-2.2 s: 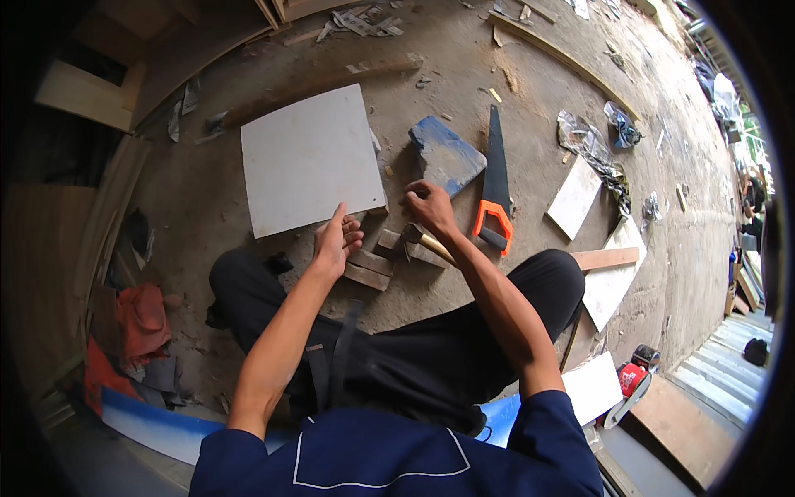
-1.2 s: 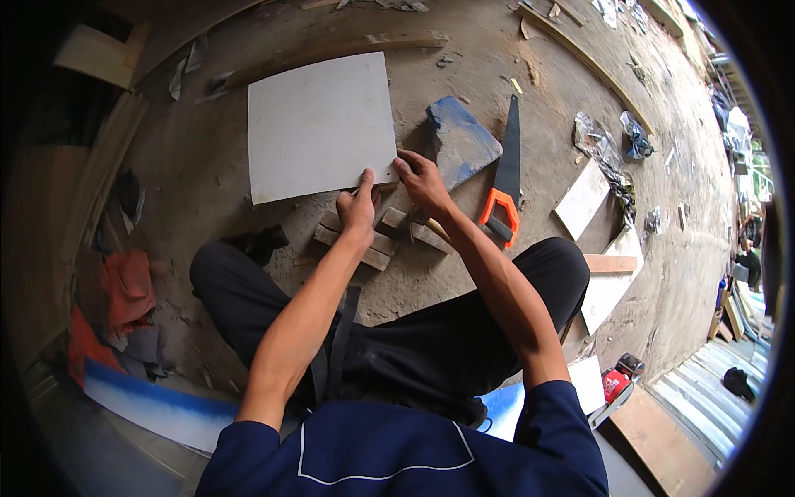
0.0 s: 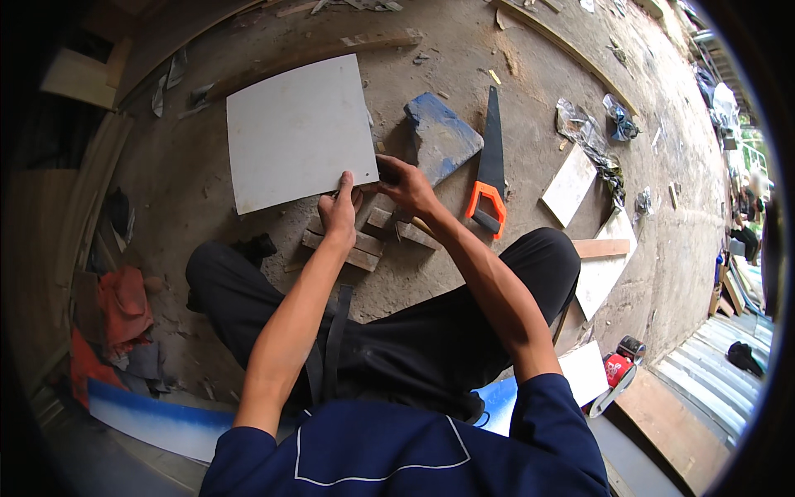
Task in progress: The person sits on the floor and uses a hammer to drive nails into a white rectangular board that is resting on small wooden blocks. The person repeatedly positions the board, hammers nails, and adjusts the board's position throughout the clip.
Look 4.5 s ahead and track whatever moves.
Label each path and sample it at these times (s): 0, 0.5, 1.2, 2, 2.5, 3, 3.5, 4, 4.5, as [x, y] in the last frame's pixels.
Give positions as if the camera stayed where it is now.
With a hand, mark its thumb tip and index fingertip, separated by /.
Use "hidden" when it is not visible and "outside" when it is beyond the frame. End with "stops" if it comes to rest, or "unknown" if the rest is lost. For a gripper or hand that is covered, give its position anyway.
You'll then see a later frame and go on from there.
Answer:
small metal nail: hidden [386, 147] [394, 138] [373, 148] [372, 153] [367, 157] [363, 165] [355, 170] [354, 172]
left hand: [347, 173]/[349, 176] [345, 174]/[348, 180] [378, 194]/[384, 165] [349, 155]/[349, 144] [366, 156]/[368, 151] [368, 165]/[366, 154] [360, 168]/[357, 160] [351, 174]/[352, 167] [350, 177]/[351, 169]
right hand: [373, 187]/[374, 158] [391, 169]/[385, 148] [401, 143]/[400, 138] [383, 165]/[378, 157] [380, 160]/[375, 154] [378, 161]/[371, 157] [414, 182]/[417, 180] [419, 240]/[420, 233] [421, 237]/[420, 232]

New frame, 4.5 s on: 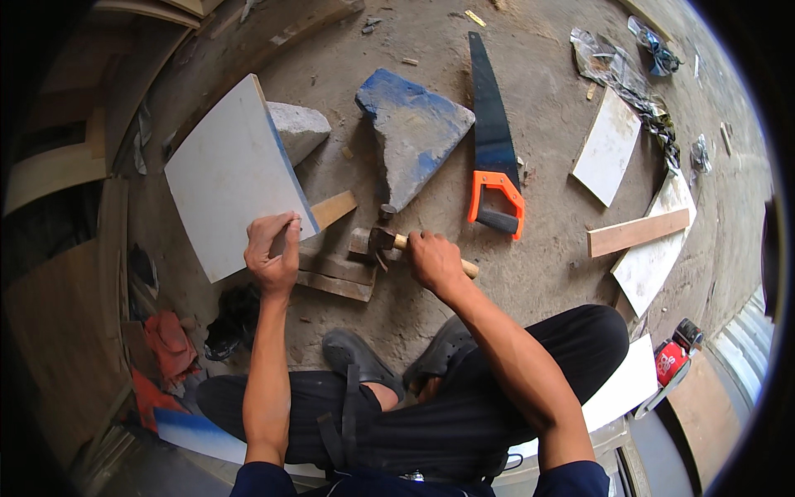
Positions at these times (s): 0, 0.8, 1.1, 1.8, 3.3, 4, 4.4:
claw hammer with wooden handle: [407, 245] [408, 245] [408, 243] [409, 243] [412, 247] [367, 255] [313, 253]
small metal nail: [297, 217] [289, 217] [291, 217] [298, 221] [302, 215] [310, 211] [312, 210]
left hand: [294, 224]/[291, 216] [288, 222]/[288, 214] [290, 222]/[286, 212] [299, 224]/[294, 219] [304, 217]/[302, 212] [317, 210]/[313, 206] [319, 207]/[315, 203]
right hand: [419, 252]/[418, 245] [418, 252]/[418, 245] [418, 251]/[418, 244] [418, 250]/[418, 244] [414, 243]/[414, 234] [363, 246]/[374, 233] [318, 238]/[336, 228]

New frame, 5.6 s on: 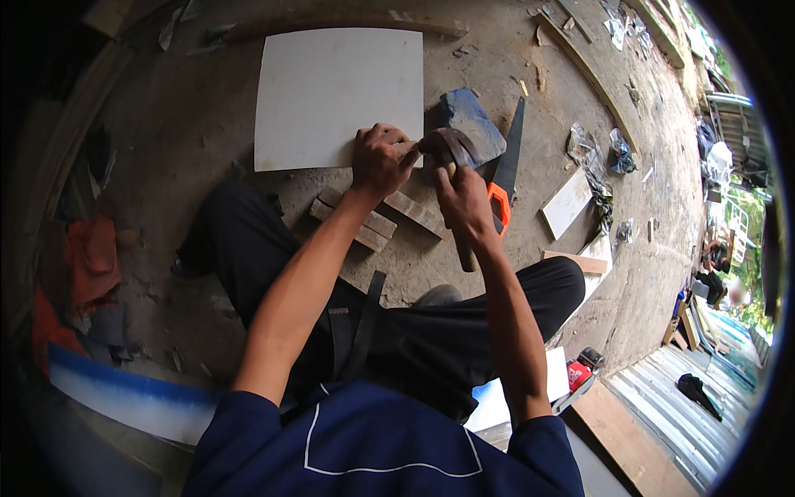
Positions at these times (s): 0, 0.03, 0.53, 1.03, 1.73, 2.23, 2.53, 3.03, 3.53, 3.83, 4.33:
claw hammer with wooden handle: [453, 175] [453, 172] [453, 173] [454, 173] [452, 175] [451, 171] [452, 173] [448, 180] [468, 167] [448, 177] [448, 178]
left hand: [422, 150]/[417, 149] [421, 150]/[417, 149] [418, 152]/[418, 147] [419, 151]/[417, 148] [422, 153]/[416, 146] [394, 170]/[409, 126] [403, 173]/[414, 123] [389, 159]/[412, 120] [379, 158]/[413, 121] stops

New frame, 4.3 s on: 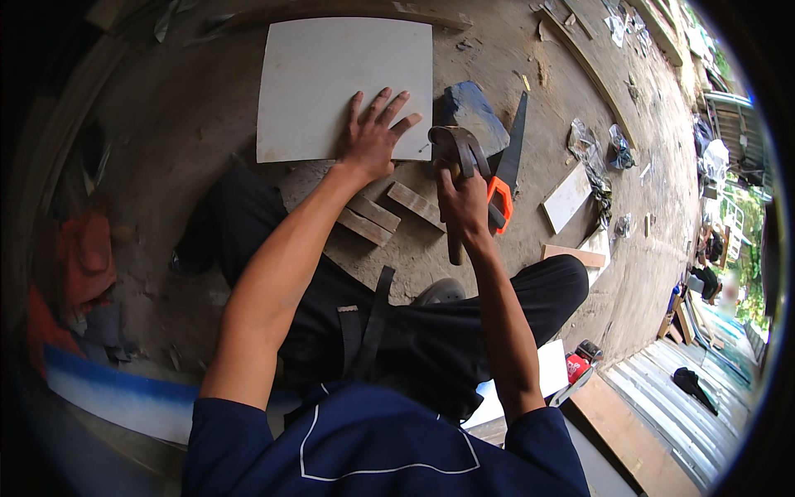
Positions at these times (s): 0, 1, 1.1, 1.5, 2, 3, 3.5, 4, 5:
white rectangular board: [345, 88] [345, 88] [345, 88] [345, 88] [345, 88] [345, 88] [361, 79] [331, 77] [338, 84]
claw hammer with wooden handle: [455, 173] [453, 173] [450, 168] [453, 165] [449, 168] [484, 167] [474, 167] [463, 157] [445, 183]
right hand: [440, 166]/[443, 168] [438, 168]/[443, 156] [437, 170]/[442, 161] [438, 168]/[444, 160] [434, 168]/[440, 166] [457, 165]/[459, 167] [449, 167]/[448, 171] [442, 162]/[443, 162] [431, 193]/[436, 190]

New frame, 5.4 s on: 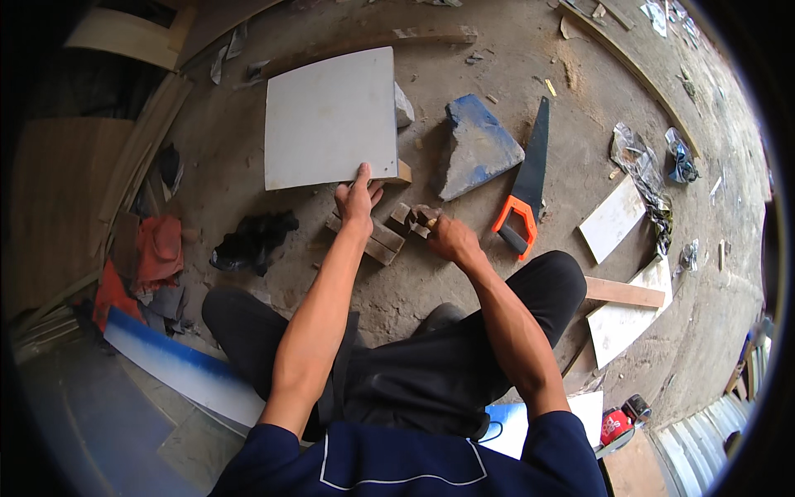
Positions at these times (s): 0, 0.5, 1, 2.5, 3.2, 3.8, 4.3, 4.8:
left hand: [367, 164]/[366, 173] [368, 164]/[368, 169] [302, 164]/[279, 168] [288, 270]/[282, 260] [272, 269]/[266, 270] [269, 262]/[255, 254] [262, 255]/[257, 248] [260, 257]/[257, 247]
right hand: [429, 240]/[441, 229] [438, 234]/[445, 231] [396, 119]/[416, 126] [292, 249]/[281, 238] [277, 240]/[277, 240] [285, 242]/[288, 238] [273, 238]/[281, 235] [276, 234]/[278, 235]

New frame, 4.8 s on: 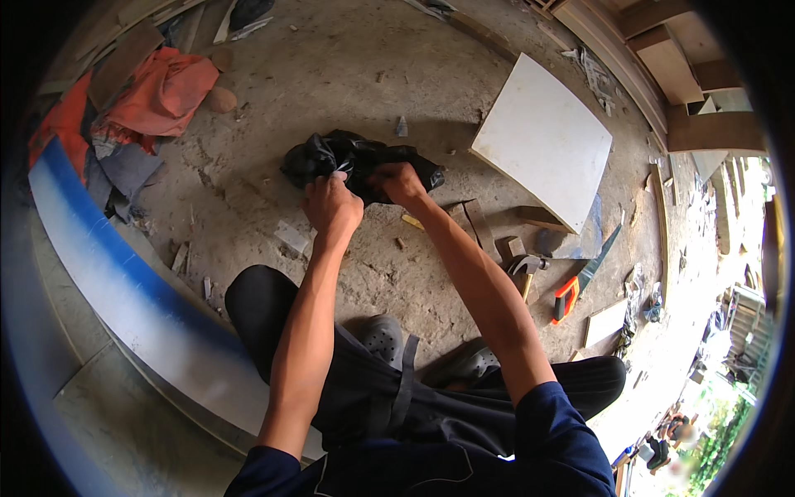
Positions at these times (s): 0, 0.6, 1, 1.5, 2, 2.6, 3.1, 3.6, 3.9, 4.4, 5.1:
black plastic bag: [356, 165] [358, 167] [362, 167] [363, 165] [388, 174] [500, 205] [500, 205] [500, 205] hidden hidden hidden
small metal nail: hidden hidden hidden hidden hidden hidden hidden [587, 237] [566, 252] [570, 213] [562, 209]
left hand: [344, 193]/[342, 177] [345, 191]/[342, 177] [346, 192]/[343, 178] [348, 188]/[342, 174] [387, 162]/[377, 148] [529, 213]/[535, 197] [549, 224]/[563, 212] [543, 225]/[563, 208] [547, 227]/[575, 205] [558, 213]/[565, 201] [560, 214]/[560, 206]
right hand: [372, 179]/[370, 180] [373, 178]/[369, 175] [375, 176]/[370, 166] [367, 175]/[365, 173] [474, 236]/[468, 229] [560, 241]/[556, 244] [584, 229]/[584, 226] [585, 251]/[585, 239] [568, 256]/[567, 249] [570, 223]/[572, 212] [568, 223]/[568, 209]

